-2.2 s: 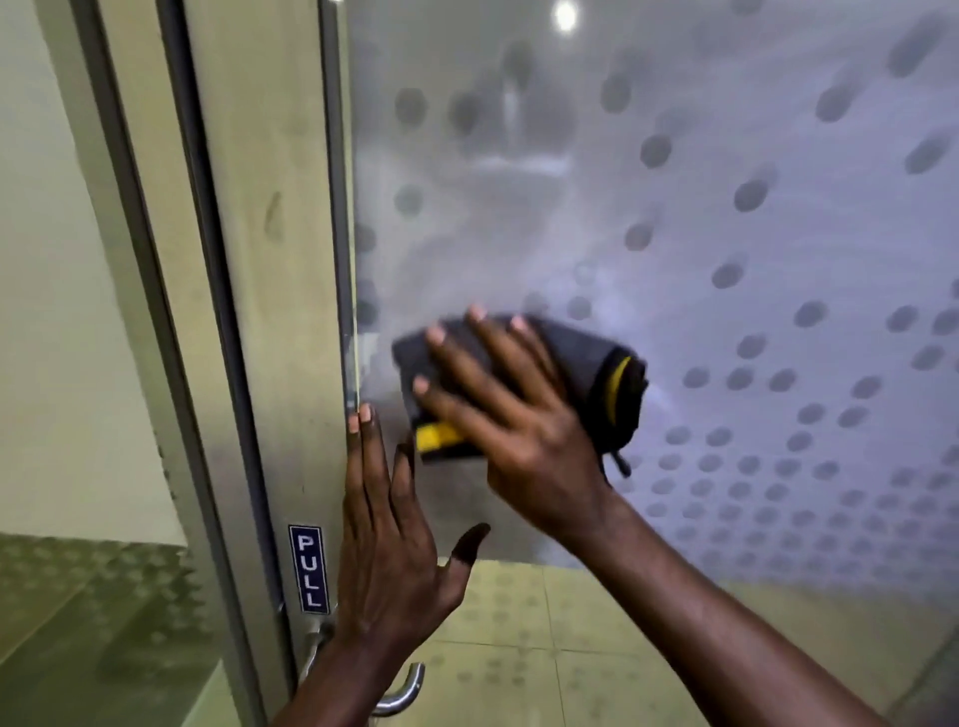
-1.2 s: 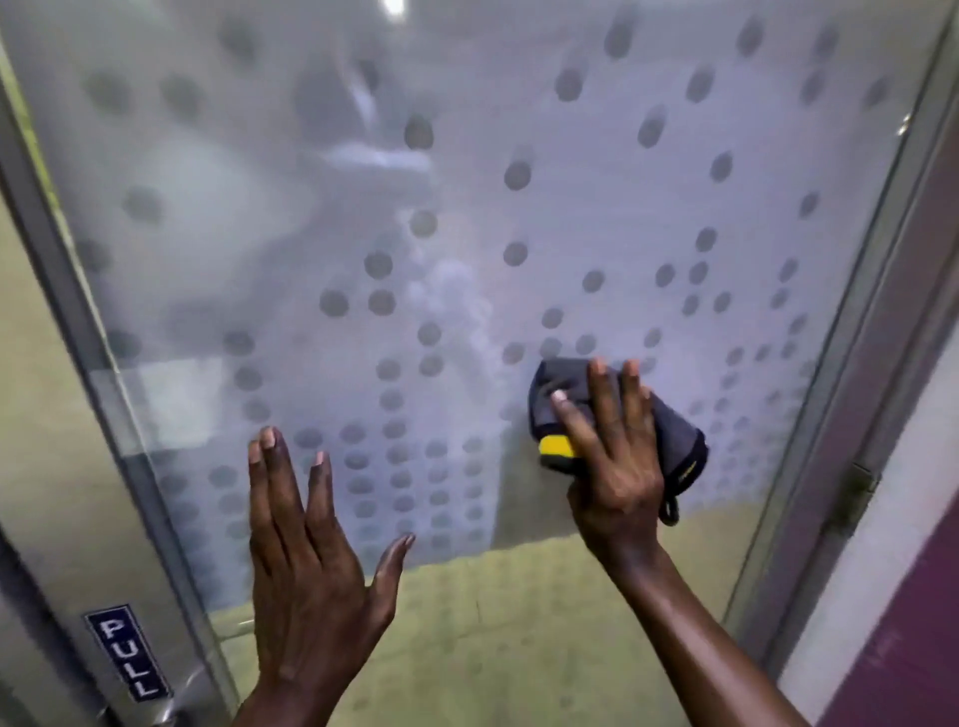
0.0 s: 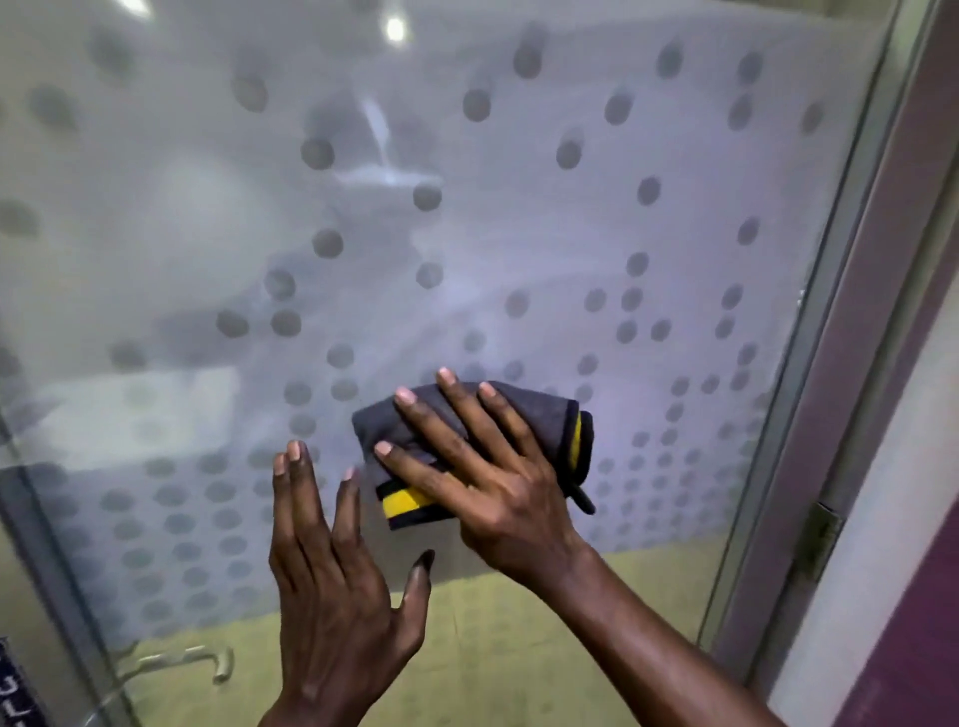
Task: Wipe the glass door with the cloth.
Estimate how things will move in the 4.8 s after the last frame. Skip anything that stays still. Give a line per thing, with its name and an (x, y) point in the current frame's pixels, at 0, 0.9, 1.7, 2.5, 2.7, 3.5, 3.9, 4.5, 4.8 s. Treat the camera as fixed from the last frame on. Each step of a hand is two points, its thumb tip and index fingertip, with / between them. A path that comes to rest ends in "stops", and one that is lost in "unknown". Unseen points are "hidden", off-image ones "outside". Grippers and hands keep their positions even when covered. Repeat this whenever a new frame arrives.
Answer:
grey cloth with yellow trim: (472, 447) (532, 326) (366, 270) (477, 457) (578, 436) (306, 558) (276, 661) outside outside
left hand: (419, 547)/(340, 464) (484, 527)/(417, 445) (456, 509)/(377, 418) (398, 531)/(314, 437) (401, 519)/(306, 438) (275, 562)/(185, 470) (211, 683)/(174, 570) outside outside
right hand: (460, 453)/(399, 419) (525, 327)/(463, 293) (390, 280)/(281, 245) (468, 469)/(404, 418) (565, 480)/(537, 385) (295, 561)/(235, 524) (288, 599)/(325, 532) outside/(239, 695) outside

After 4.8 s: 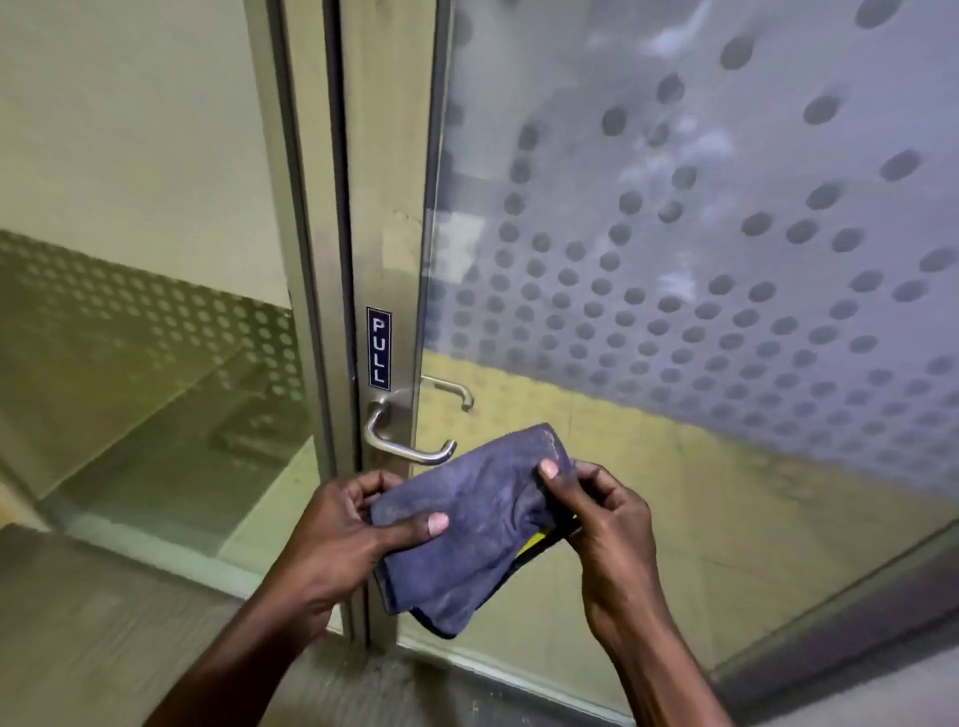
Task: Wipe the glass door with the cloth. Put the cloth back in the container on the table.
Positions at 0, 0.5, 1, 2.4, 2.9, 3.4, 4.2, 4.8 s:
grey cloth with yellow trim: (474, 525) outside outside hidden hidden hidden hidden hidden
left hand: (452, 535)/(421, 513) outside outside unknown
right hand: (541, 468)/(539, 472) (365, 634)/(369, 623) outside unknown

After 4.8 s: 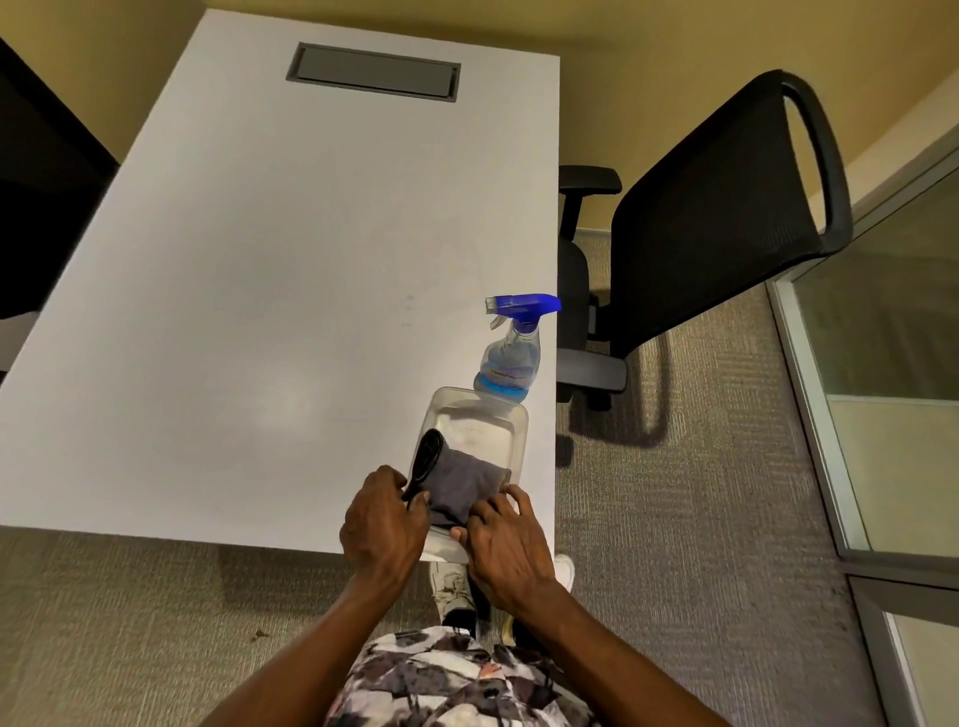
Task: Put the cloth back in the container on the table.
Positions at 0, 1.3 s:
right hand: (457, 524)/(469, 527) (513, 345)/(547, 317)

